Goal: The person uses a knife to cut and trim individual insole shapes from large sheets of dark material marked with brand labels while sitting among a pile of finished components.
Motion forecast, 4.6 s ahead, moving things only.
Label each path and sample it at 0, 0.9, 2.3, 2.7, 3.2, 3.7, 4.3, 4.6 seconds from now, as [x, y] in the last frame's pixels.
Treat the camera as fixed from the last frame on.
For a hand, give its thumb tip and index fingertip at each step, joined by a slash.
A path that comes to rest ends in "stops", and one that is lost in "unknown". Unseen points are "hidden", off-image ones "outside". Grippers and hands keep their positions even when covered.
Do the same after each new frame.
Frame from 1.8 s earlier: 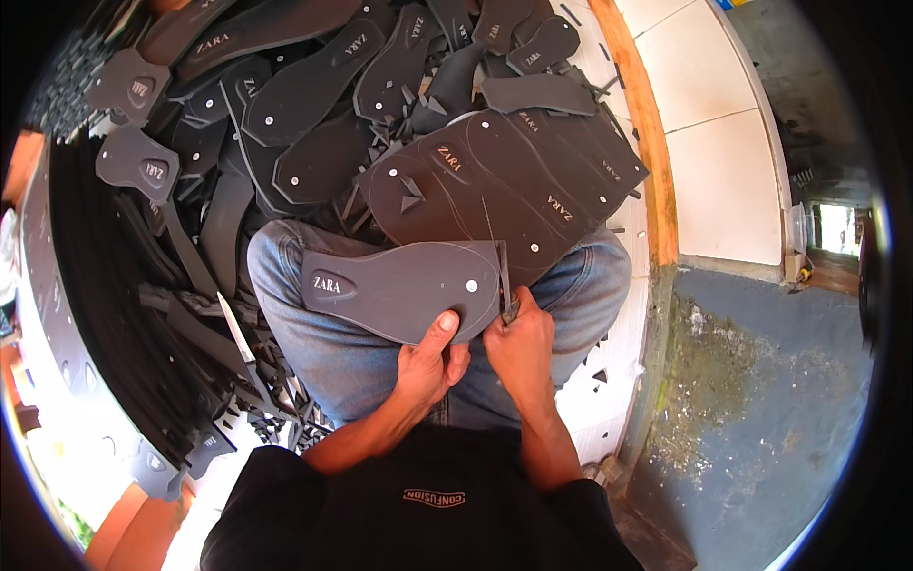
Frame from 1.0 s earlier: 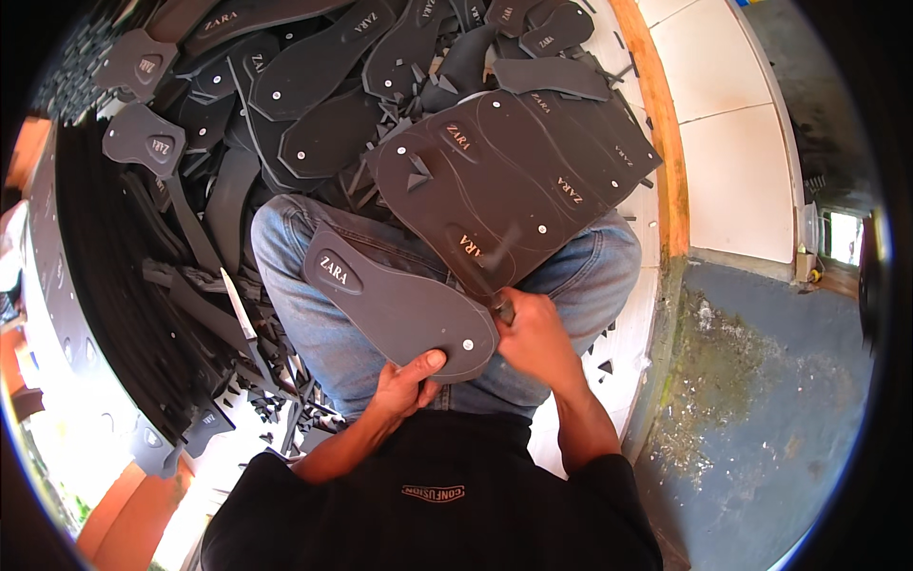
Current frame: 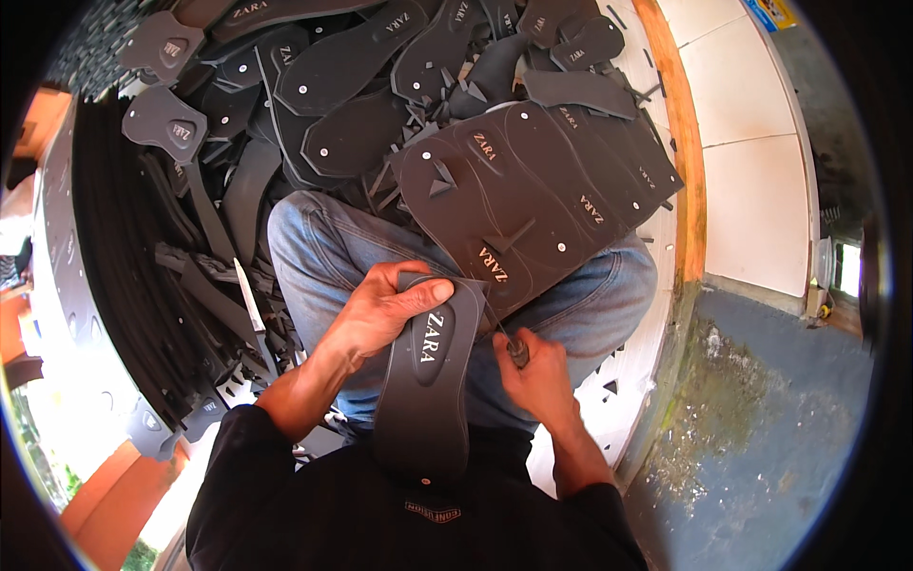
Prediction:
dark-bladed cutting knife: [504, 331] [541, 336] [578, 295] [612, 329] [594, 353] [677, 301] [662, 261] [673, 268]
large dark sheet of ZARA insole outlines: [531, 197] [531, 197] [531, 197] [590, 144] [573, 127] [535, 178] [534, 175] [527, 176]
dark ZARA insole: [429, 374] [422, 260] [363, 67] stops
dark ZARA insole: [579, 91] [579, 91] [579, 91] [579, 91] [579, 91] [658, 288] [650, 284] [650, 318]
left hand: [449, 281]/[445, 291] [489, 305]/[492, 304] [403, 250]/[411, 246] [562, 261]/[554, 240] [468, 205]/[464, 189] [417, 252]/[424, 257] [426, 253]/[433, 254] [429, 253]/[437, 254]
right hand: [498, 341]/[517, 355] [536, 354]/[547, 370] [548, 304]/[549, 320] [576, 330]/[569, 344] [580, 330]/[573, 340] [669, 307]/[675, 310] [646, 287]/[670, 269] [657, 293]/[665, 293]

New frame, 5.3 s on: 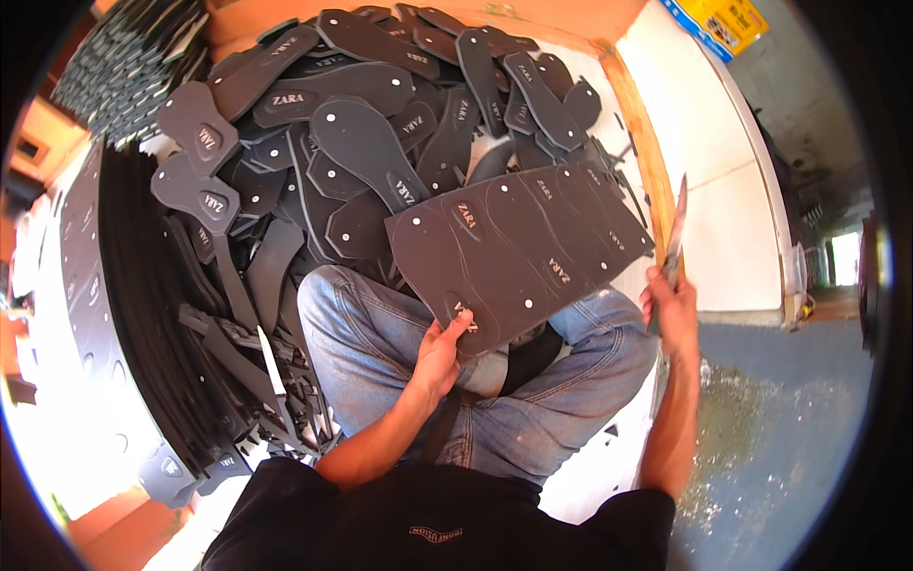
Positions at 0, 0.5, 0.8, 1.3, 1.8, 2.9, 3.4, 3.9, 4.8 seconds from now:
dark-bladed cutting knife: [672, 254] [565, 365] [534, 426] [518, 445] [511, 445] hidden hidden hidden [526, 373]
large dark sheet of ZARA insole outlines: [516, 251] [521, 288] [521, 306] [513, 320] [506, 322] [507, 315] [510, 314] [508, 315] [553, 278]
left hand: [465, 312]/[468, 306] [447, 345]/[453, 344] [457, 370]/[460, 379] [456, 379]/[459, 394] [457, 390]/[458, 407] [471, 375]/[474, 403] [468, 375]/[473, 403] [461, 377]/[468, 410] [445, 334]/[445, 338]
right hand: [649, 271]/[647, 278] [535, 398]/[536, 385] [519, 452]/[520, 443] [518, 468]/[513, 463] [507, 453]/[503, 453] [461, 400]/[466, 383] [453, 360]/[456, 351] [451, 326]/[452, 325] [491, 395]/[493, 412]

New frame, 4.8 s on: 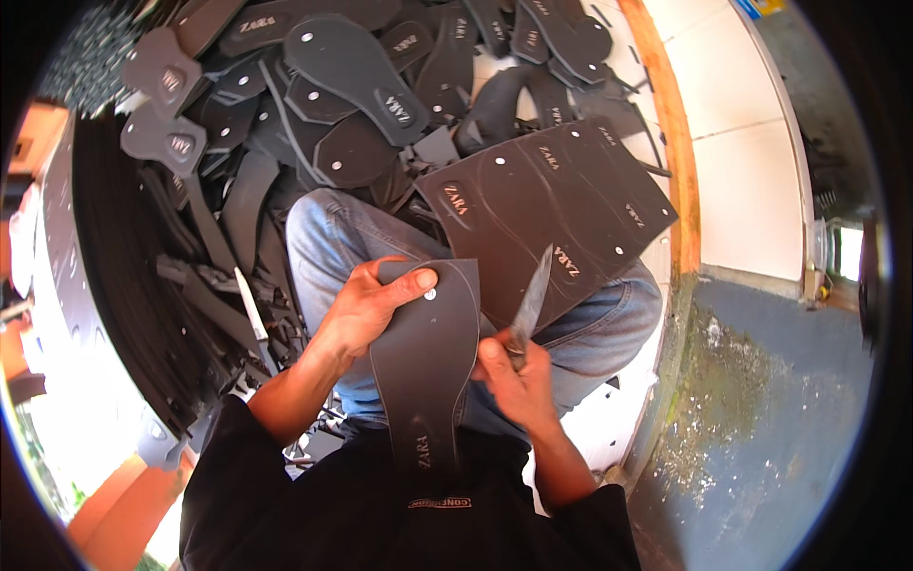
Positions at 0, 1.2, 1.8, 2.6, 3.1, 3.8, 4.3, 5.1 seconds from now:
dark-bladed cutting knife: [525, 317] [599, 308] [540, 364] [520, 362] [525, 344] [614, 288] [551, 325] [539, 297]
dark ZARA insole: [425, 364] [486, 237] [472, 285] [431, 334] [468, 371] [489, 255] [483, 240] [465, 268]
left hand: [430, 268]/[432, 273] [513, 304]/[519, 302] [499, 331]/[504, 337] [394, 238]/[411, 243] [479, 292]/[490, 296] [530, 292]/[530, 298] [515, 250]/[523, 271] [490, 292]/[495, 300]
right hand: [484, 341]/[487, 360] [542, 315]/[542, 328] [537, 381]/[546, 392] [492, 381]/[505, 398] [513, 354]/[528, 366] [564, 287]/[556, 301] [541, 336]/[549, 360] [524, 312]/[534, 324]

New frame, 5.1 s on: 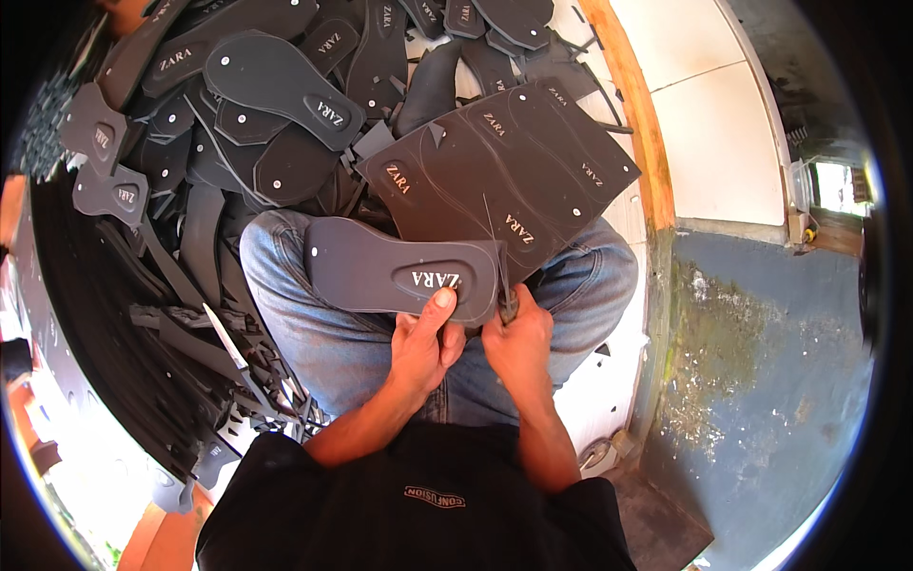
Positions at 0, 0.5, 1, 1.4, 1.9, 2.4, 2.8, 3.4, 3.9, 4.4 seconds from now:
dark-bladed cutting knife: [501, 278] [513, 325] [518, 276] [560, 299] [503, 364] [495, 374] [483, 368] hidden hidden hidden
large dark sheet of ZARA insole outlines: [499, 174] [499, 174] [499, 174] [499, 174] [483, 231] [466, 237] [449, 238] [432, 236] [417, 235] [414, 233]
dark ZARA insole: [404, 273] [395, 284] [386, 255] [132, 42] stops
left hand: [443, 287]/[452, 293] [436, 306]/[444, 315] [436, 311]/[432, 286] [368, 252]/[376, 251] [417, 306]/[420, 307] [408, 320]/[415, 320] [406, 331]/[411, 329] [405, 334]/[414, 333] [405, 333]/[413, 336] [411, 329]/[422, 334]
right hand: [488, 297]/[501, 307] [511, 350]/[521, 359] [504, 310]/[514, 320] [527, 320]/[530, 336] [501, 396]/[497, 389] [495, 394]/[488, 390] [482, 375]/[478, 378] [452, 347]/[455, 328] [435, 318]/[438, 298] [410, 296]/[418, 280]

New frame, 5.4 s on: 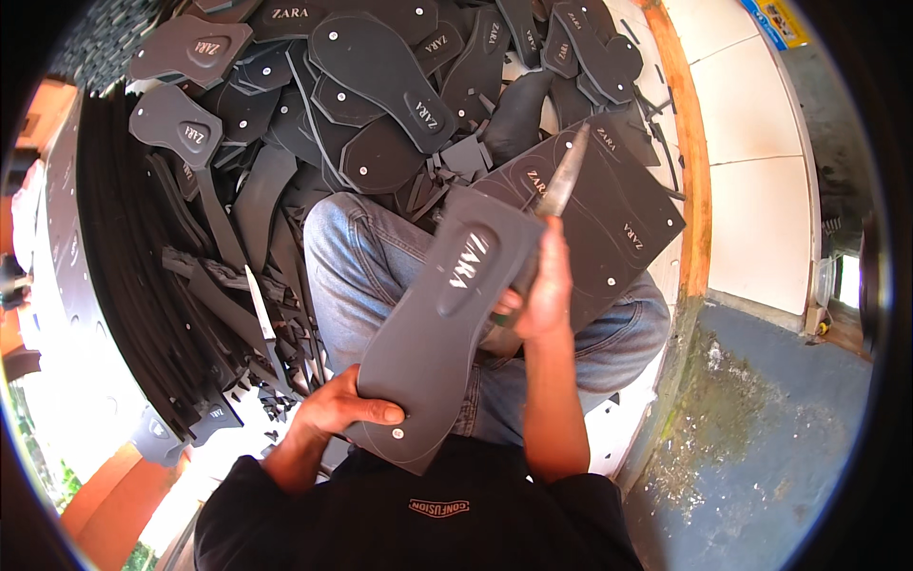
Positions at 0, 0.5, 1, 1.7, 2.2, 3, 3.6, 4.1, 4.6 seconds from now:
dark-bladed cutting knife: [549, 207] [580, 354] [539, 366] [543, 276] [662, 294] [534, 333] [522, 376] [522, 344] [666, 286]
dark ZARA insole: [439, 328] [441, 299] [458, 388] [489, 384] [479, 283] [454, 301] [434, 343] [447, 393] [481, 299]
left hand: [401, 416]/[420, 387] [335, 237]/[358, 225] [482, 311]/[481, 310] [516, 342]/[510, 344] [529, 324]/[531, 320] [494, 351]/[493, 345] [426, 247]/[438, 256] [490, 324]/[495, 322] [490, 289]/[505, 293]
right hand: [555, 219]/[500, 246] [540, 373]/[543, 372] [533, 378]/[548, 390] [527, 308]/[531, 307] [615, 289]/[602, 293] [532, 339]/[539, 351] [497, 392]/[507, 406] [507, 344]/[520, 350] [625, 282]/[615, 301]

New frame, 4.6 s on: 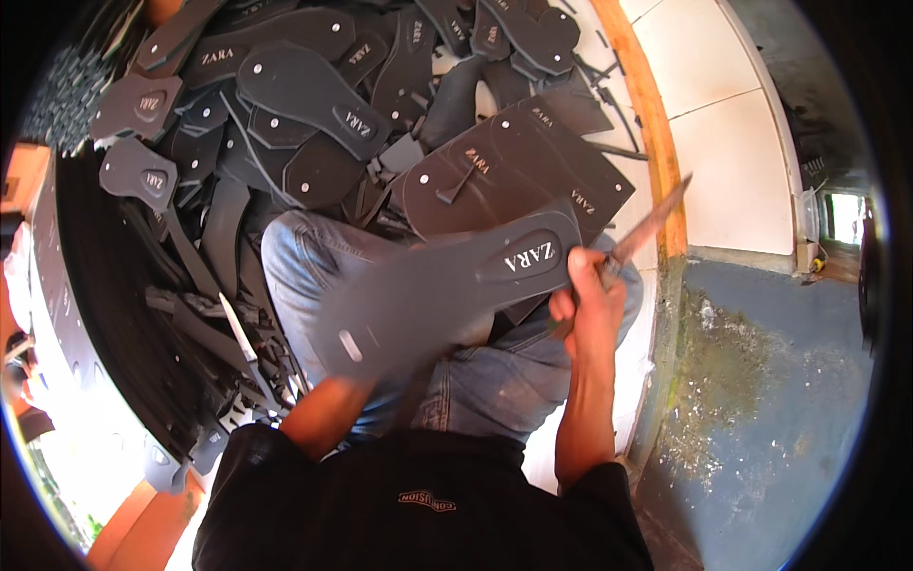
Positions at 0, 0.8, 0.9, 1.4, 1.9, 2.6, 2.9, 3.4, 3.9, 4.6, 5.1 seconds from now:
dark-bladed cutting knife: [625, 250] [520, 367] [513, 350] [522, 332] [479, 332] [413, 314] [413, 295] [428, 287] [443, 287] [427, 287] [582, 340]
shiny knife with black handle: [247, 348] [247, 348] [247, 348] [247, 348] [253, 347] [368, 295] [336, 274] [340, 284] [356, 287] [284, 308] [259, 346]
dark ZARA insole: [442, 293] [410, 287] [409, 295] [346, 26] [243, 15] stops
left hand: [442, 280]/[459, 282] [469, 322]/[473, 322] [466, 332]/[469, 332] [273, 76]/[297, 80] [273, 384]/[254, 382] [345, 328]/[352, 348] [326, 325]/[325, 320] [328, 320]/[334, 323] [340, 326]/[348, 323] [288, 340]/[279, 335] [454, 296]/[458, 290]
right hand: [578, 253]/[572, 274] [512, 376]/[525, 392] [505, 357]/[516, 369] [502, 339]/[514, 358] [466, 336]/[476, 324] [425, 322]/[428, 324] [432, 320]/[431, 333] [434, 309]/[438, 321] [446, 312]/[449, 322] [443, 309]/[435, 328] [594, 320]/[587, 301]

